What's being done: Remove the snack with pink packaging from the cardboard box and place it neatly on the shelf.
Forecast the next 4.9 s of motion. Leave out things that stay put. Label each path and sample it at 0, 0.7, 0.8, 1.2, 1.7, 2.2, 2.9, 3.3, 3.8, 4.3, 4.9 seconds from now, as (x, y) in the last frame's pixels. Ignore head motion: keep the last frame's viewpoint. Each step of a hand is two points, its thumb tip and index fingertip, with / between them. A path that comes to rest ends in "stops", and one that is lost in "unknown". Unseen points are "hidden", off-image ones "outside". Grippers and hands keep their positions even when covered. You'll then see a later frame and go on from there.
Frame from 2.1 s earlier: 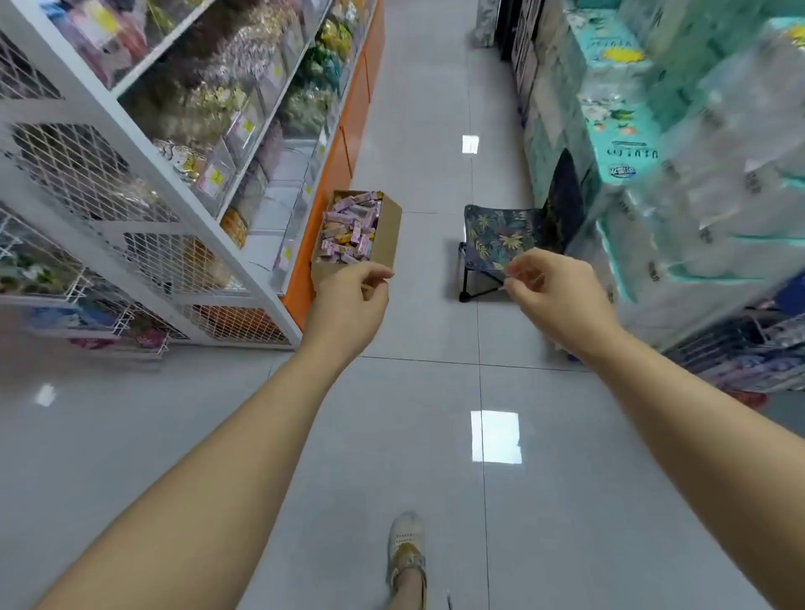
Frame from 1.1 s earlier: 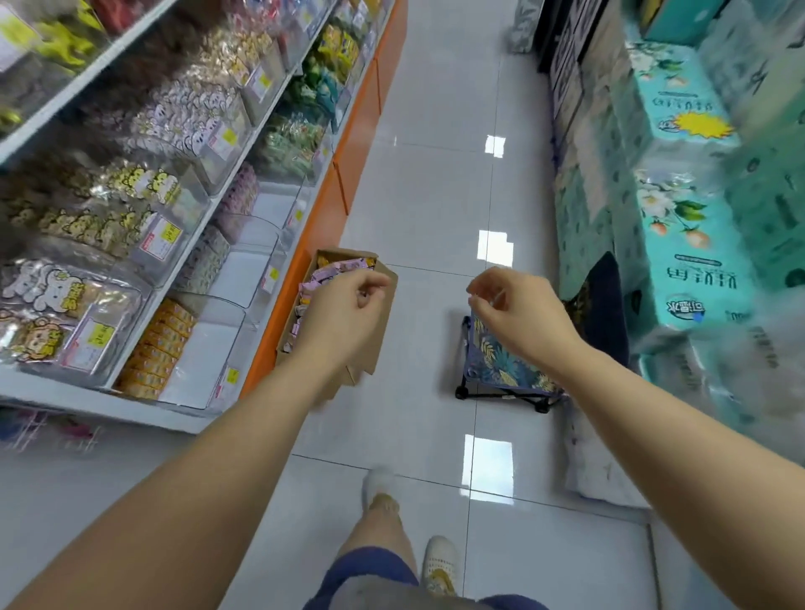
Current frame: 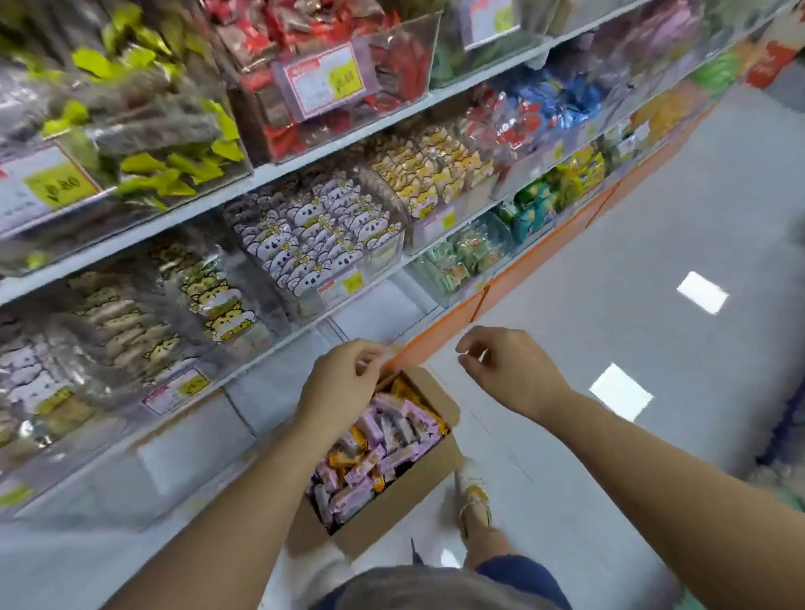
pink snack bar: hidden (364, 466) (364, 466) (367, 467) (356, 465) (349, 455) (373, 425) (377, 426) (380, 434) (415, 403) (366, 318)
pink snack bar: hidden (401, 456) (401, 456) (401, 456) (381, 452) (375, 434) (390, 418) (388, 428) (389, 426) (420, 396) (377, 313)
pink snack bar: hidden (364, 425) (364, 425) (364, 425) (364, 425) (364, 425) (383, 401) (384, 409) (383, 410) (419, 372) (381, 295)
pink snack bar: hidden hidden hidden hidden hidden hidden hidden hidden (353, 410) (376, 358) (344, 289)
left hand: (377, 354)/(391, 350) (324, 457)/(327, 449) (327, 465)/(329, 457) (356, 468)/(354, 457) (355, 471)/(346, 454) (351, 457)/(341, 446) (365, 413)/(356, 412) (375, 423)/(358, 416) (385, 431)/(371, 423) (406, 394)/(394, 379) (370, 317)/(364, 302)
right hand: (465, 353)/(458, 351) (389, 422)/(386, 425) (384, 433)/(379, 432) (372, 456)/(359, 430) (386, 461)/(362, 438) (379, 450)/(362, 429) (383, 415)/(378, 399) (392, 429)/(377, 408) (389, 428)/(378, 413) (423, 401)/(418, 382) (381, 315)/(376, 299)

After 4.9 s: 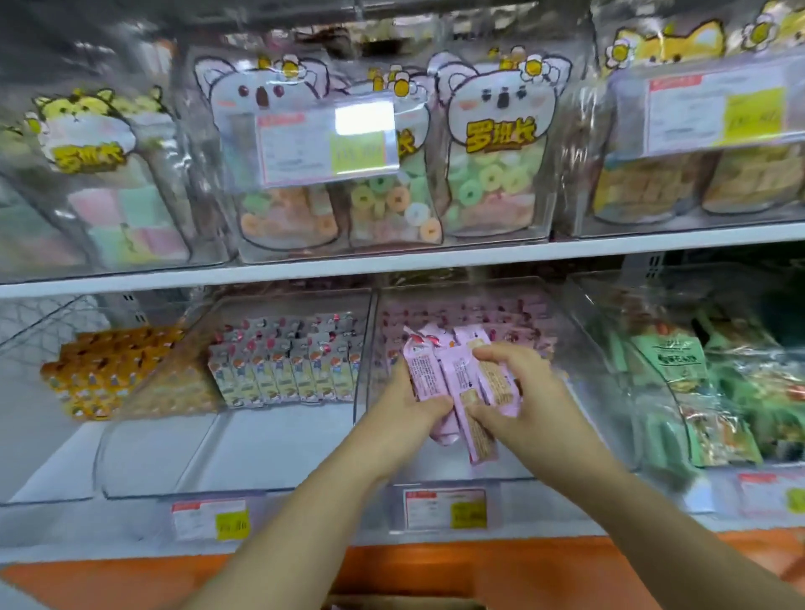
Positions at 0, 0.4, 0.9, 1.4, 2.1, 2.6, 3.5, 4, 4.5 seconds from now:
pink snack bar: (428, 384) (449, 415) (456, 410) (460, 400) (505, 440) (503, 452) (514, 454) (524, 387) (523, 377)
pink snack bar: (468, 402) (478, 432) (490, 429) (502, 412) (512, 402) (519, 420) (536, 434) (548, 378) (529, 374)
pink snack bar: (493, 371) (505, 396) (524, 387) (524, 361) (562, 347) (599, 343) (605, 341) (628, 334) (606, 340)
pink snack bar: (435, 337) (443, 396) (452, 473) stops
left hand: (445, 399)/(448, 361) (469, 404)/(462, 382) (457, 394)/(463, 353) (454, 391)/(465, 362) (481, 403)/(477, 401) (490, 415)/(498, 402) (515, 427)/(514, 402) (536, 360)/(564, 324) (522, 357)/(528, 327)
right hand: (467, 401)/(468, 353) (481, 415)/(486, 379) (531, 377)/(531, 362) (545, 353)/(538, 347) (578, 356)/(582, 331) (638, 339)/(627, 330) (644, 338)/(646, 332) (693, 326)/(682, 315) (655, 326)/(671, 321)

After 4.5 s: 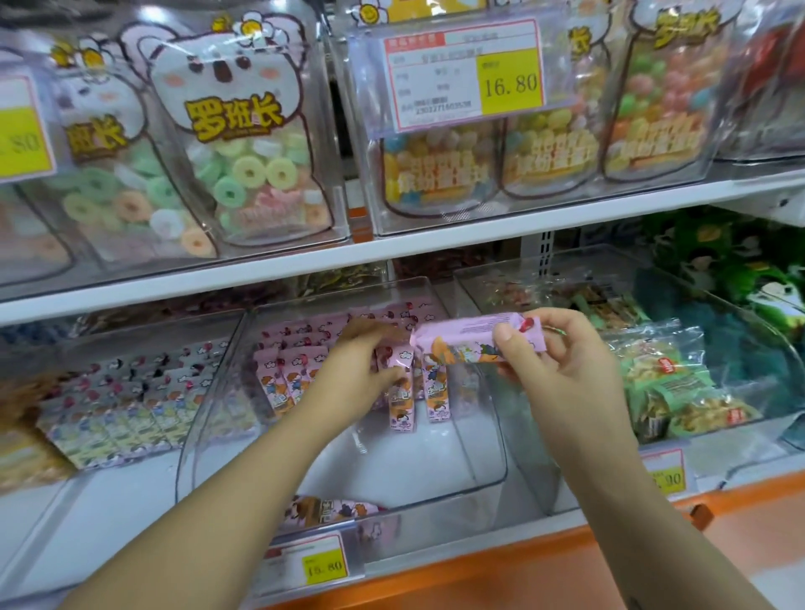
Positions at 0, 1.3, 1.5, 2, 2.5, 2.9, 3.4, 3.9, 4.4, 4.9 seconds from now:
pink snack bar: (401, 390) (384, 391) stops
pink snack bar: (478, 340) (440, 374) stops
pink snack bar: (332, 511) (332, 511) (332, 511) (358, 477) (352, 393) (359, 393) (366, 393) stops
left hand: (400, 367)/(405, 334) (386, 395)/(364, 358) (354, 417)/(353, 384) (322, 487)/(327, 479) (369, 401)/(333, 392) (373, 399)/(342, 399) (232, 506)/(229, 476) outside outside outside
right hand: (498, 324)/(513, 316) (449, 360)/(444, 336) (433, 377)/(420, 357) (383, 405)/(364, 398) (417, 385)/(402, 376) (423, 387)/(408, 376) (301, 533)/(281, 530) outside outside outside

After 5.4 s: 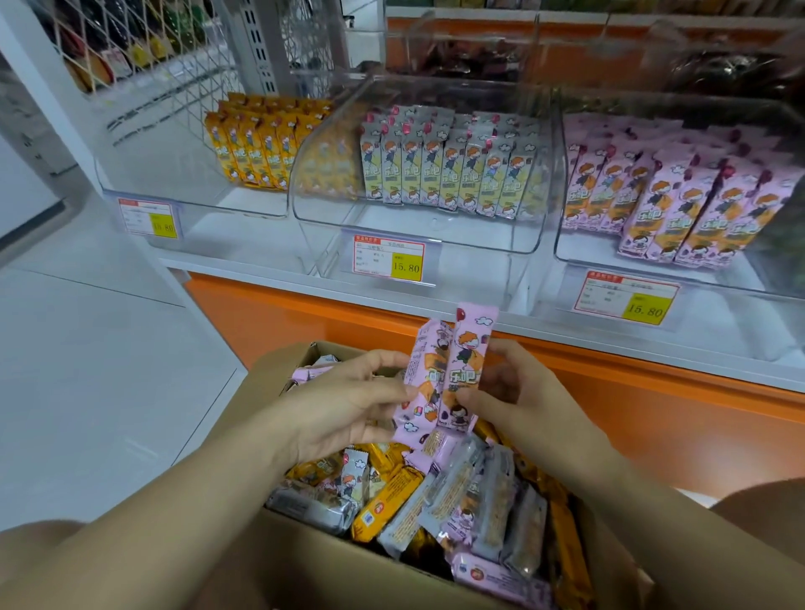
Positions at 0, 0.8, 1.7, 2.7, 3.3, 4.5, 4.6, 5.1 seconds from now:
pink snack bar: (423, 381) (418, 376) (435, 401) (581, 376) (722, 187) (615, 180) (617, 182) (617, 188)
pink snack bar: (465, 367) (453, 372) (467, 384) (623, 378) (750, 203) (620, 205) (624, 205) (619, 213)
pink snack bar: (314, 372) (314, 372) (331, 378) (454, 329) (675, 142) (588, 184) stops
left hand: (418, 394)/(426, 366) (437, 383)/(430, 319) (324, 392)/(322, 366) (454, 263)/(416, 299) (681, 153)/(648, 113) (614, 174)/(603, 154) stops
right hand: (454, 388)/(459, 343) (441, 379)/(431, 341) (428, 391)/(426, 369) (591, 350)/(597, 317) (727, 167)/(733, 130) (618, 158)/(610, 130) (618, 160)/(609, 132) (617, 175)/(627, 144)

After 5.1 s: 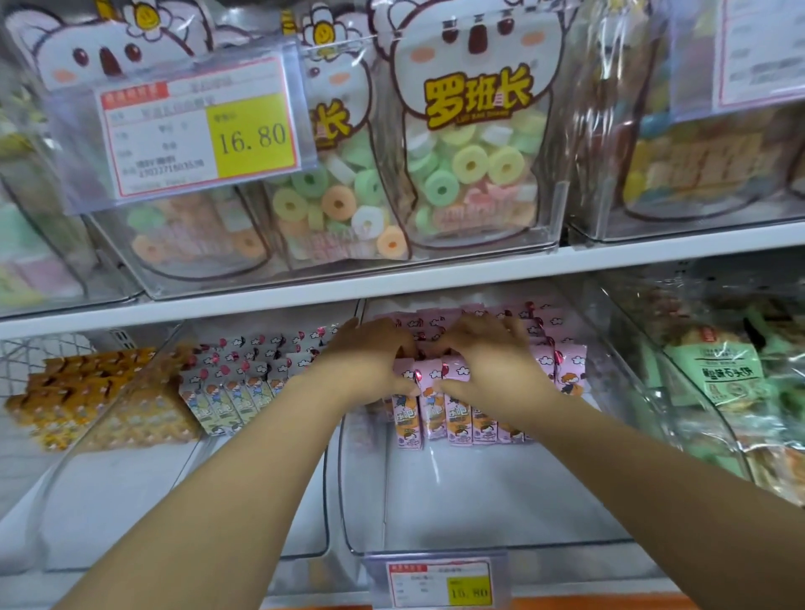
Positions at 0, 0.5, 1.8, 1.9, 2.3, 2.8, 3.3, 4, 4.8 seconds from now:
pink snack bar: (458, 402) (459, 409) (431, 468) stops
pink snack bar: outside outside outside outside outside outside outside outside (380, 457)
pink snack bar: outside outside outside outside outside outside outside outside (574, 422)
left hand: (421, 384)/(414, 354) (410, 376)/(413, 354) outside outside outside outside outside (301, 571)/(278, 448) (403, 424)/(372, 369)
right hand: (431, 382)/(432, 347) (424, 388)/(419, 347) outside outside outside outside outside outside/(412, 577) (522, 399)/(543, 364)

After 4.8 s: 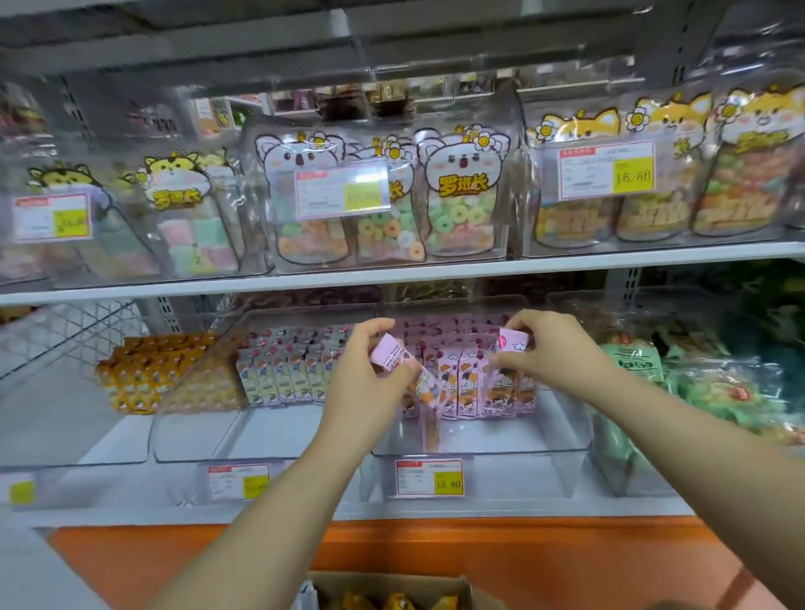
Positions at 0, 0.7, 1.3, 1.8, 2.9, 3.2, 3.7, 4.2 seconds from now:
pink snack bar: (430, 430) (430, 430) (432, 429) (430, 426) (423, 377) (417, 371) stops
pink snack bar: (402, 365) (424, 362) (386, 352) (369, 352) (379, 336) (397, 336) (409, 326) (398, 350)
pink snack bar: (509, 352) (521, 392) (496, 365) stops
left hand: (414, 357)/(399, 322) (431, 360)/(423, 329) (374, 359)/(352, 370) (359, 362)/(338, 374) (370, 350)/(352, 360) (391, 347)/(376, 349) (373, 359)/(373, 341) (374, 361)/(375, 343)
right hand: (487, 357)/(503, 338) (531, 368)/(520, 349) (437, 437)/(408, 432) (439, 450)/(404, 427) (429, 350)/(417, 336) (417, 325)/(420, 309) (415, 321)/(422, 296) (402, 345)/(398, 312)

